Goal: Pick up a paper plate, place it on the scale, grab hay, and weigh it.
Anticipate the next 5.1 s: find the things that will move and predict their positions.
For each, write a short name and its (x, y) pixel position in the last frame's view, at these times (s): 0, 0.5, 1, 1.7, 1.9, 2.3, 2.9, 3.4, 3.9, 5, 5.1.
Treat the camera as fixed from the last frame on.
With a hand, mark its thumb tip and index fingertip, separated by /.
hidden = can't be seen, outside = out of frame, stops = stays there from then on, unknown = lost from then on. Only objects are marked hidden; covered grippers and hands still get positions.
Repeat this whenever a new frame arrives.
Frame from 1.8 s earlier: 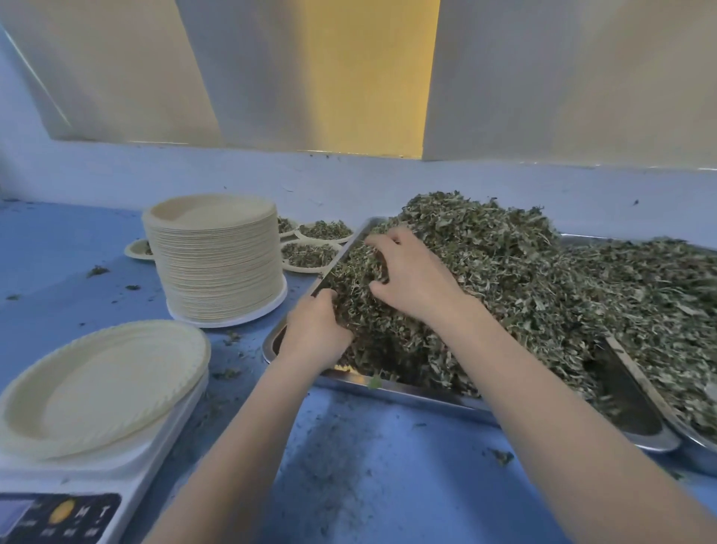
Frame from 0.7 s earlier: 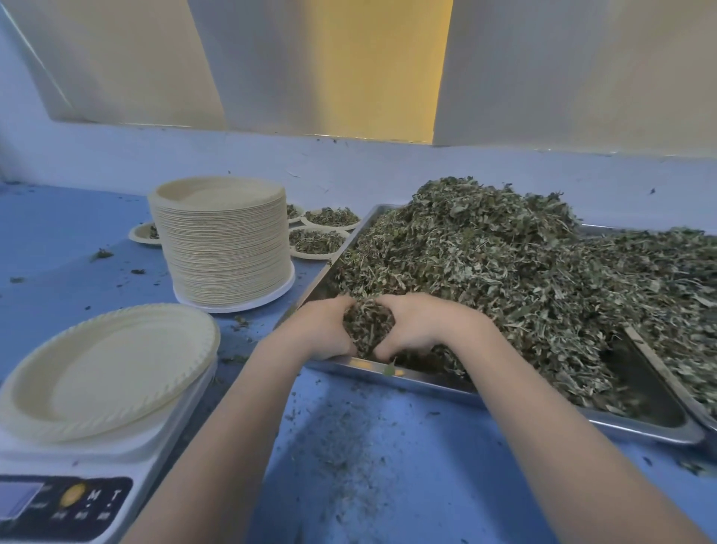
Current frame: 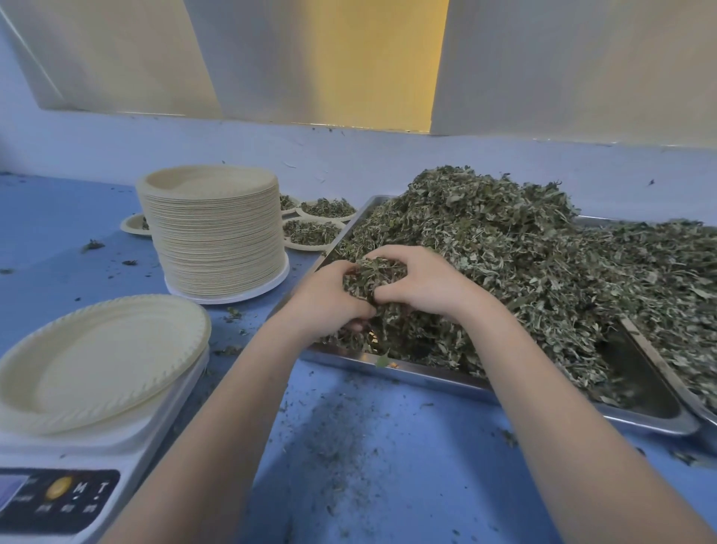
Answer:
handful of dried green hay: (373, 280) (371, 265) (169, 245) (99, 356) stops
small bunch of dried green hay: hidden hidden hidden hidden hidden hidden hidden hidden (348, 313) (81, 332) hidden
left hand: (374, 313)/(370, 273) (372, 300)/(369, 259) (159, 291)/(185, 261) outside/(28, 287) outside outside (4, 327)/(12, 276) (317, 300)/(331, 273) (330, 321)/(338, 307) (28, 309)/(86, 275) outside/(50, 279)
right hand: (373, 292)/(357, 257) (361, 274)/(348, 243) (150, 261)/(129, 231) (72, 300)/(76, 286) (71, 297)/(67, 286) (70, 315)/(74, 303) (135, 295)/(132, 281) (338, 300)/(334, 292) (353, 332)/(349, 327) (90, 313)/(102, 282) (93, 304)/(109, 279)

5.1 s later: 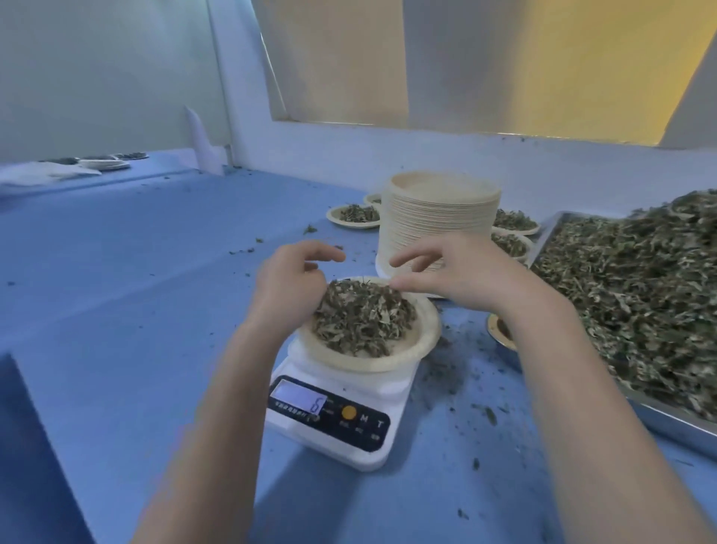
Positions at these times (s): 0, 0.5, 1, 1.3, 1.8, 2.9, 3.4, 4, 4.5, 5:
pinch of dried green hay: hidden hidden hidden (368, 293) (383, 263) (380, 269) (378, 272) (375, 279) (486, 257) hidden
left hand: (303, 273)/(345, 255) (291, 290)/(307, 271) (312, 291)/(296, 261) (312, 293)/(310, 266) (303, 286)/(327, 264) (340, 294)/(358, 269) (338, 293)/(357, 271) (346, 295)/(362, 272) (467, 252)/(484, 237) (462, 285)/(474, 270)
right hand: (383, 280)/(383, 261) (385, 290)/(385, 275) (384, 295)/(382, 279) (346, 303)/(349, 270) (373, 242)/(370, 235) (371, 244)/(370, 236) (364, 252)/(360, 246) (366, 257)/(362, 251) (472, 235)/(466, 232) (465, 272)/(450, 268)

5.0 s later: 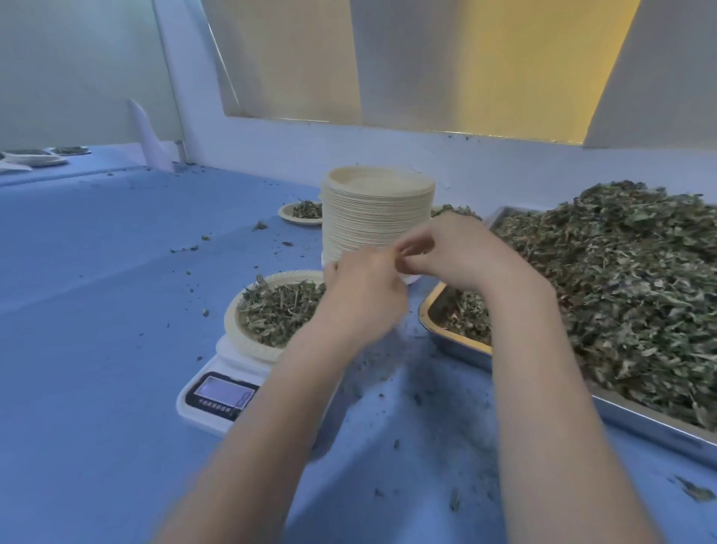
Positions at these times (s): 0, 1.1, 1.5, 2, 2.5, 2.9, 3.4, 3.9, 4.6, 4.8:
pinch of dried green hay: hidden (300, 290) (305, 265) (307, 255) (310, 262) (326, 265) (317, 240) stops
left hand: (389, 274)/(402, 259) (216, 280)/(228, 273) (216, 279)/(228, 273) (229, 274)/(241, 263) (246, 276)/(257, 267) (264, 279)/(282, 264) (225, 265)/(237, 255) (228, 267)/(239, 255) (237, 269)/(250, 258) (238, 269)/(250, 258)
right hand: (392, 261)/(378, 257) (288, 273)/(285, 273) (295, 246)/(293, 240) (302, 229)/(302, 230) (305, 240)/(306, 237) (318, 243)/(320, 237) (324, 221)/(318, 218) (328, 228)/(319, 230) (328, 231)/(318, 225) (324, 229)/(317, 224)

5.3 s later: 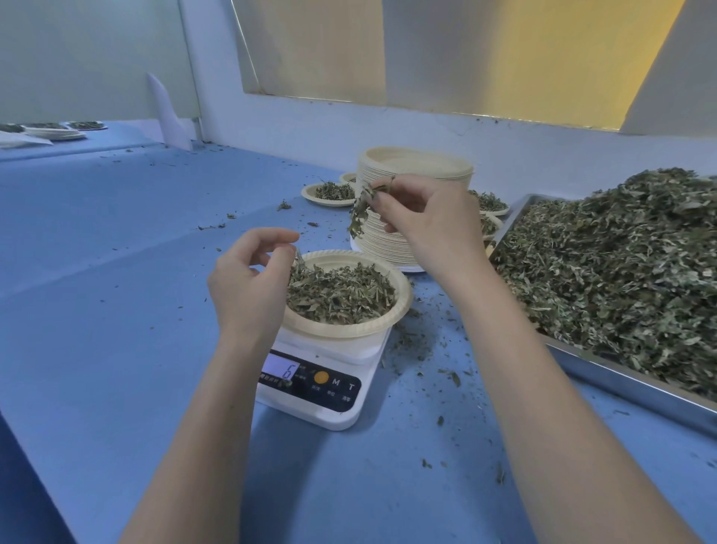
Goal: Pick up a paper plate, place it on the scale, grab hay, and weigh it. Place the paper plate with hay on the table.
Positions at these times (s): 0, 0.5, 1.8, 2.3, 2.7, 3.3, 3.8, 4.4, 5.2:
beige paper plate: (342, 294) (342, 294) (342, 294) (342, 294) (338, 294) (306, 250) (267, 188) (282, 213) (277, 209)
handful of dried green hay: (338, 293) (338, 293) (338, 293) (338, 293) (337, 292) (301, 248) (265, 187) (280, 211) (274, 205)
left hand: (286, 245)/(300, 234) (285, 244)/(299, 234) (500, 262)/(510, 254) (284, 257)/(297, 237) (265, 280)/(261, 261) (242, 240)/(247, 229) (223, 185)/(218, 186) (244, 216)/(254, 212) (300, 191)/(309, 185)
right hand: (367, 195)/(363, 190) (354, 207)/(355, 195) (502, 269)/(495, 248) (365, 316)/(378, 243) (351, 337)/(388, 231) (312, 256)/(332, 234) (316, 195)/(308, 190) (310, 224)/(309, 225) (314, 180)/(306, 168)

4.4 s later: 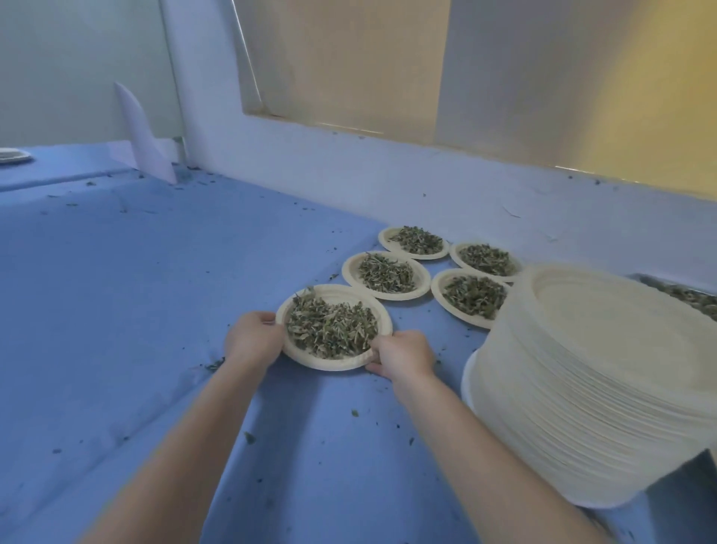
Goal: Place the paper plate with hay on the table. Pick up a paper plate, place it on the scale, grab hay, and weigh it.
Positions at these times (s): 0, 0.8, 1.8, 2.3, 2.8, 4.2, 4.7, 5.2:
beige paper plate: (622, 331) (622, 331) (642, 313) (696, 296) outside outside stops
left hand: (275, 334)/(290, 326) (479, 446)/(496, 433) (680, 332)/(657, 336) outside unknown
right hand: (376, 346)/(374, 346) (534, 450)/(485, 388) (716, 343)/(671, 365) outside unknown

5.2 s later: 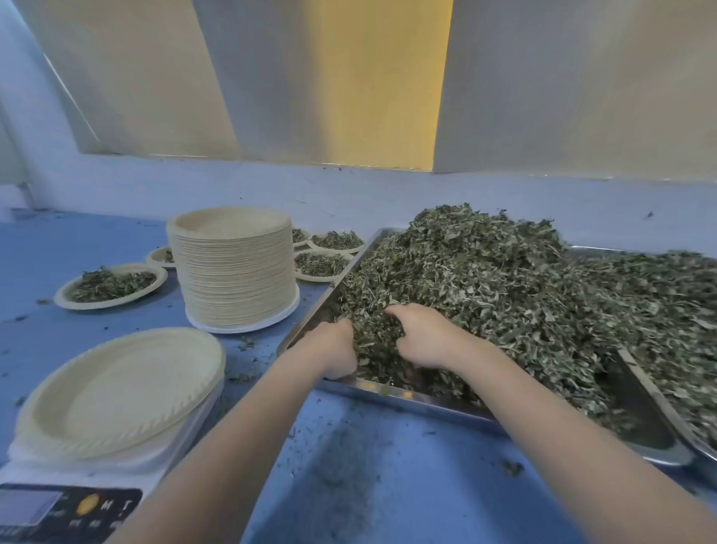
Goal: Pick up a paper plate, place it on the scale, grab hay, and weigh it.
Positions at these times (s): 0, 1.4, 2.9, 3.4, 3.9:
beige paper plate: (123, 389) (123, 389) (123, 389) (123, 389) (78, 344)
handful of dried green hay: (375, 340) (271, 269) (122, 388) (122, 388) (80, 339)
left hand: (339, 351)/(345, 328) (255, 297)/(270, 280) (47, 344)/(54, 321) (59, 359)/(77, 348) (13, 337)/outside
right hand: (402, 337)/(383, 304) (262, 301)/(253, 266) (85, 336)/(82, 334) (137, 344)/(220, 335) (190, 310)/(193, 329)

